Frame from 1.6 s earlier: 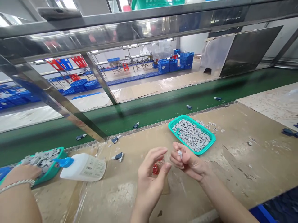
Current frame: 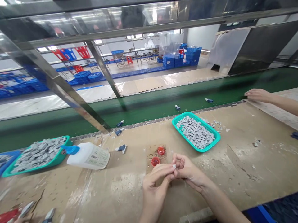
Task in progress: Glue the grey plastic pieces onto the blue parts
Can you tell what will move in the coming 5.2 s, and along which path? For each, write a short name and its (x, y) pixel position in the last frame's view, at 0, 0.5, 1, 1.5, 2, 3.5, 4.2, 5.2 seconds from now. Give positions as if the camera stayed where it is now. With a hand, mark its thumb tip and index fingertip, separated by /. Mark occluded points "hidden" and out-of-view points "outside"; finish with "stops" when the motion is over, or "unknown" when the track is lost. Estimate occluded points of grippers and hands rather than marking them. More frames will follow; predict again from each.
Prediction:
blue part with grey tip: (177, 108) (177, 108) (177, 108) (177, 108) (177, 108) (155, 155) (158, 141) (136, 118)
blue part with grey tip: (209, 100) (209, 100) (209, 100) (209, 100) (209, 100) (209, 100) (209, 100) (159, 114)
small grey plastic piece: (174, 167) (170, 177) (166, 158) (162, 150) (164, 147) (162, 156) (160, 145) hidden
left hand: (172, 176)/(176, 171) (169, 183)/(171, 187) (153, 172)/(150, 170) (144, 173)/(141, 172) (140, 155)/(137, 152) (157, 158)/(154, 151) (162, 148)/(158, 137) (160, 110)/(156, 108)
right hand: (172, 175)/(175, 166) (169, 185)/(172, 174) (166, 159)/(167, 159) (162, 150)/(164, 151) (165, 147)/(167, 149) (163, 157)/(165, 158) (174, 140)/(172, 139) (183, 135)/(181, 137)

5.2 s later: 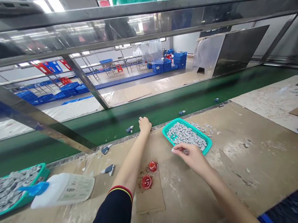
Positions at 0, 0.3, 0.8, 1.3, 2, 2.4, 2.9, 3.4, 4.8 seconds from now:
blue part with grey tip: (145, 127) (140, 129) (118, 194) (125, 201) (121, 205) (130, 203) (138, 155) (135, 126) (77, 163)
blue part with grey tip: (182, 113) (182, 113) (182, 113) (182, 113) (182, 113) (182, 113) (182, 113) (182, 113) (106, 209)
small grey plastic piece: (173, 151) (158, 165) (153, 168) (153, 169) (144, 186) (150, 188) (141, 155) hidden hidden
left hand: (151, 120)/(147, 118) (143, 129)/(142, 127) (129, 190)/(127, 180) (138, 193)/(133, 183) (141, 192)/(135, 184) (149, 193)/(145, 185) (142, 154)/(141, 146) (139, 124)/(137, 121) (112, 207)/(109, 197)
right hand: (174, 150)/(173, 151) (158, 164)/(159, 165) (153, 168)/(156, 169) (154, 170)/(156, 170) (144, 189)/(148, 187) (148, 191)/(153, 184) (174, 140)/(172, 139) (173, 136)/(173, 138) (168, 149)/(164, 149)

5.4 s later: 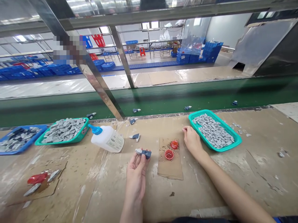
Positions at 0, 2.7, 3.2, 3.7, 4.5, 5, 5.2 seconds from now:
blue part with grey tip: (144, 153) hidden (117, 105) stops
blue part with grey tip: (188, 108) (188, 108) (174, 105) (163, 103) (165, 141) (158, 149) (160, 151)
small grey plastic piece: hidden hidden hidden hidden (206, 122) (179, 139) (178, 141)
left hand: (144, 155)/(141, 148) (155, 106)/(153, 101) (158, 109)/(154, 106) (151, 106)/(148, 105) (152, 143)/(149, 138) (154, 153)/(149, 147) (157, 154)/(152, 149)

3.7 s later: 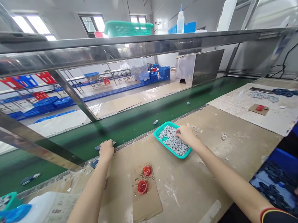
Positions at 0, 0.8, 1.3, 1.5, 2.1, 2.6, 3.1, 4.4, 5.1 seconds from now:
blue part with grey tip: (113, 143) (91, 204) (93, 214) (96, 214) (104, 210) (102, 209) (105, 194) hidden (92, 149)
blue part with grey tip: (156, 122) (156, 122) (156, 122) (156, 122) (156, 122) (156, 122) (156, 122) (112, 142) (119, 191)
small grey plastic piece: hidden (170, 138) (150, 167) (149, 170) (149, 171) (141, 191) (140, 183) hidden hidden
small grey plastic piece: hidden hidden hidden hidden hidden hidden hidden (161, 137) (148, 170)
left hand: (118, 140)/(115, 139) (116, 192)/(115, 185) (121, 203)/(117, 197) (125, 202)/(121, 196) (133, 199)/(128, 196) (140, 199)/(134, 195) (143, 189)/(136, 178) (113, 141)/(112, 141) (122, 194)/(117, 188)
right hand: (177, 134)/(178, 134) (172, 140)/(170, 138) (150, 166)/(152, 167) (149, 170)/(151, 170) (148, 170)/(151, 171) (140, 189)/(146, 188) (139, 182)/(142, 185) (162, 138)/(163, 138) (148, 170)/(152, 171)

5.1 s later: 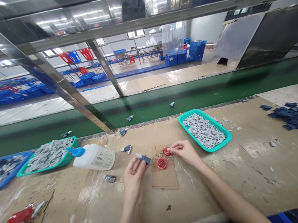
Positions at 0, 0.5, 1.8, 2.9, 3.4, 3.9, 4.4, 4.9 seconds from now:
blue part with grey tip: (144, 159) (158, 157) (149, 118) (71, 138) stops
blue part with grey tip: (172, 105) (172, 105) (172, 105) (147, 139) (142, 164) (156, 160) (164, 161) (167, 145)
small grey plastic piece: (168, 149) (165, 157) hidden hidden hidden hidden hidden hidden
small grey plastic piece: hidden hidden hidden (173, 146) (169, 149) (165, 159) (169, 162) (167, 149)
left hand: (144, 161)/(140, 155) (161, 161)/(154, 155) (149, 122)/(149, 117) (146, 145)/(140, 141) (147, 166)/(141, 162) (163, 163)/(157, 158) (168, 165)/(165, 160) (167, 150)/(164, 139)
right hand: (169, 149)/(171, 151) (166, 158)/(168, 157) (192, 130)/(196, 131) (175, 145)/(175, 146) (169, 149)/(171, 149) (166, 158)/(167, 158) (168, 163)/(169, 160) (179, 145)/(176, 146)

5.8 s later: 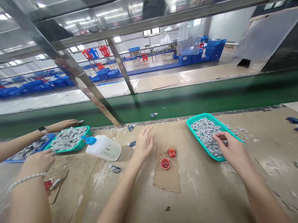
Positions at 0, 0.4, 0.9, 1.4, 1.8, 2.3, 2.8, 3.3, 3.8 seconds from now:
blue part with grey tip: (115, 169) (112, 171) (119, 172) (137, 167) (145, 168) (156, 166) (153, 168) (162, 168) (167, 170)
small grey plastic piece: (214, 136) (189, 148) (181, 154) (175, 150) (174, 152) (173, 154) (174, 151) (168, 167) (171, 172)
left hand: (149, 135)/(152, 126) (115, 171)/(103, 173) (120, 178)/(119, 167) (138, 170)/(139, 164) (145, 172)/(146, 165) (156, 169)/(152, 159) (154, 172)/(151, 163) (163, 171)/(159, 162) (169, 175)/(166, 165)
right hand: (213, 138)/(214, 138) (189, 150)/(191, 148) (181, 156)/(183, 156) (175, 151)/(176, 153) (173, 152)/(175, 153) (174, 154)/(176, 156) (174, 152)/(176, 153) (170, 167)/(171, 169) (169, 172)/(173, 168)

